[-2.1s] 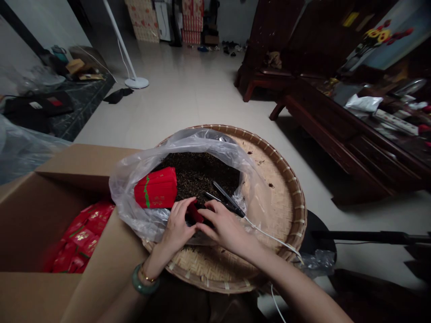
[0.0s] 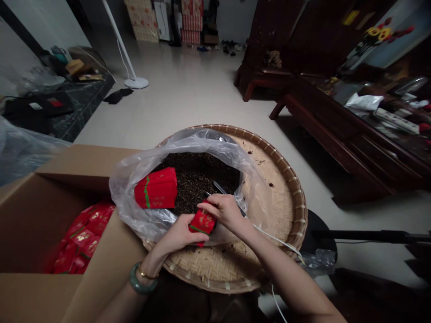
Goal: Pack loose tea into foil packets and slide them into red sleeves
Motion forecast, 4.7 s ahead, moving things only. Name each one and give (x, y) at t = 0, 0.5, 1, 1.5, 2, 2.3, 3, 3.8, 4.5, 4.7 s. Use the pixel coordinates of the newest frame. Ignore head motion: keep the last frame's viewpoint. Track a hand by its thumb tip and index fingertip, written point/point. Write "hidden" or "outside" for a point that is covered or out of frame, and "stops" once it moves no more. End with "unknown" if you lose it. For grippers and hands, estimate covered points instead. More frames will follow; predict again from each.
red foil tea packet: (203, 223) (197, 219) (192, 217) (198, 224) (198, 222) (198, 221) (197, 228) (197, 219) (150, 206) (60, 197)
black handheld heat sealer: (228, 196) (224, 195) (228, 188) (214, 207) (216, 204) (215, 205) (211, 208) (228, 194) (221, 202) (221, 203)
left hand: (208, 239)/(203, 232) (208, 220)/(205, 214) (203, 216)/(200, 212) (210, 228)/(207, 221) (210, 226)/(208, 220) (207, 220)/(206, 210) (199, 201)/(202, 200) (204, 216)/(202, 206) (150, 208)/(164, 189) (166, 209)/(162, 185)
right hand: (198, 205)/(211, 215) (217, 199)/(218, 185) (228, 196)/(226, 184) (219, 213)/(212, 207) (220, 214)/(212, 202) (218, 211)/(211, 206) (210, 212)/(206, 213) (224, 200)/(226, 190) (227, 181)/(215, 187) (226, 182)/(215, 191)

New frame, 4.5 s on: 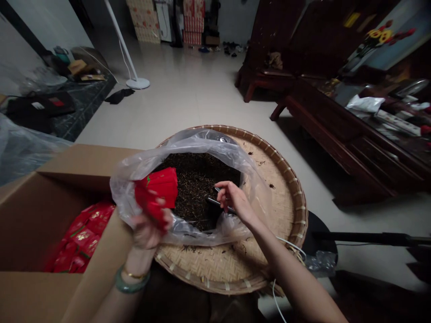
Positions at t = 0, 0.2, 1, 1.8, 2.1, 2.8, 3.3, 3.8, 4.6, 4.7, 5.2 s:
red foil tea packet: (151, 205) (63, 196) hidden hidden hidden hidden hidden hidden hidden hidden hidden
red foil tea packet: hidden hidden (158, 186) (184, 213) (189, 216) (197, 213) (197, 206) (198, 209) (185, 202) stops
black handheld heat sealer: (222, 203) (221, 204) (223, 200) (236, 190) stops
left hand: (151, 208)/(165, 188) (168, 209)/(164, 185) (164, 200)/(165, 192) (187, 204)/(180, 203) (195, 208)/(188, 205) (194, 210)/(194, 209) (190, 202)/(195, 202) (196, 214)/(202, 198) (188, 206)/(184, 194) stops
right hand: (228, 182)/(215, 188) (227, 183)/(216, 191) (227, 207)/(225, 191) (195, 207)/(191, 189) (200, 207)/(193, 196) (203, 208)/(201, 209) (206, 208)/(195, 208) (207, 199)/(190, 208) (198, 220)/(192, 202) stops

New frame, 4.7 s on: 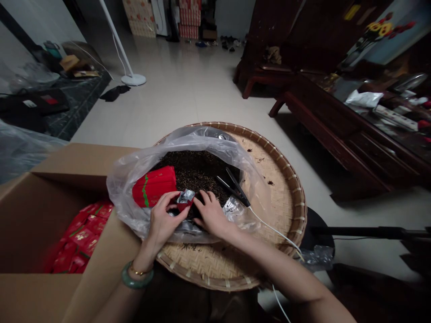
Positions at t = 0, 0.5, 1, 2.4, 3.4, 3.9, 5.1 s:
red foil tea packet: (184, 200) (184, 200) (185, 200) (196, 207) (195, 206) (192, 208) (190, 211)
small shiny tea scoop: hidden (202, 205) (209, 202) (215, 202) (207, 203) (206, 201) hidden
left hand: (187, 205)/(181, 194) (187, 206)/(182, 194) (187, 205)/(182, 194) (193, 212)/(197, 198) (195, 211)/(196, 198) (195, 213)/(196, 200) (193, 214)/(194, 201)
right hand: (196, 219)/(192, 198) (198, 221)/(193, 202) (207, 200)/(205, 193) (211, 192)/(203, 197) (207, 203)/(201, 196) (209, 217)/(198, 205) (198, 212)/(191, 206)

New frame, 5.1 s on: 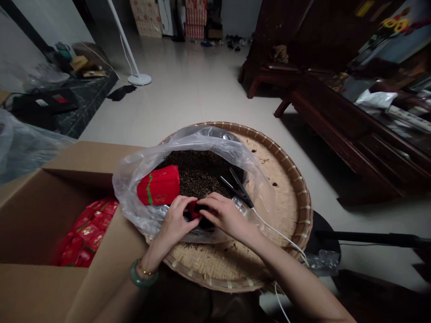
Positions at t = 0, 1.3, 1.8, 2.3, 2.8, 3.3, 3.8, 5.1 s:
red foil tea packet: (193, 211) (189, 210) (192, 209) (194, 207) (196, 206) (197, 208) (204, 215) (201, 223)
left hand: (196, 214)/(197, 201) (194, 209)/(192, 195) (198, 212)/(196, 197) (198, 212)/(198, 197) (199, 212)/(197, 196) (203, 223)/(200, 207) (205, 231)/(205, 221) (207, 231)/(209, 225)
right hand: (201, 211)/(194, 206) (220, 208)/(216, 207) (220, 200)/(223, 198) (222, 199)/(218, 197) (210, 204)/(201, 192) (209, 206)/(204, 209) (212, 216)/(216, 223) (211, 230)/(207, 224)

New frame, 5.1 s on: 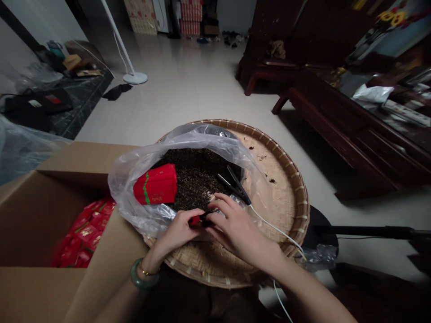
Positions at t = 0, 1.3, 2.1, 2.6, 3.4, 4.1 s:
red foil tea packet: (198, 221) (208, 218) (199, 231) (198, 232) (201, 216) (202, 212)
left hand: (205, 229)/(206, 223) (212, 236)/(210, 222) (208, 228)/(212, 222) (205, 226)/(208, 231) (209, 225)/(208, 220) (208, 220)/(204, 215)
right hand: (208, 227)/(204, 222) (203, 196)/(213, 204) (217, 238)/(209, 236) (211, 235)/(203, 229) (213, 210)/(212, 212) (212, 203)/(211, 207)

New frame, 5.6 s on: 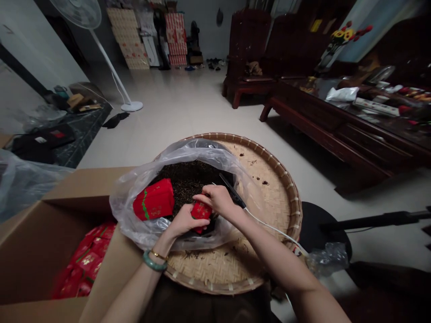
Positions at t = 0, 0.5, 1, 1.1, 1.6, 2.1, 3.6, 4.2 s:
red foil tea packet: (201, 214) (195, 209) (196, 208) (197, 209) (200, 214) (198, 211) (204, 212) (106, 221)
black handheld heat sealer: (233, 192) (227, 185) (227, 182) (227, 185) (212, 199) (212, 194) (233, 191) (223, 189)
left hand: (209, 222)/(205, 218) (205, 208)/(203, 204) (204, 209)/(204, 203) (206, 210)/(205, 204) (209, 214)/(208, 210) (208, 212)/(205, 209) (211, 219)/(206, 219) (175, 202)/(170, 192)
right hand: (194, 197)/(204, 201) (207, 185)/(210, 178) (227, 190)/(226, 177) (226, 194)/(223, 180) (215, 204)/(207, 198) (215, 200)/(210, 189) (205, 195)/(208, 203) (221, 180)/(213, 191)

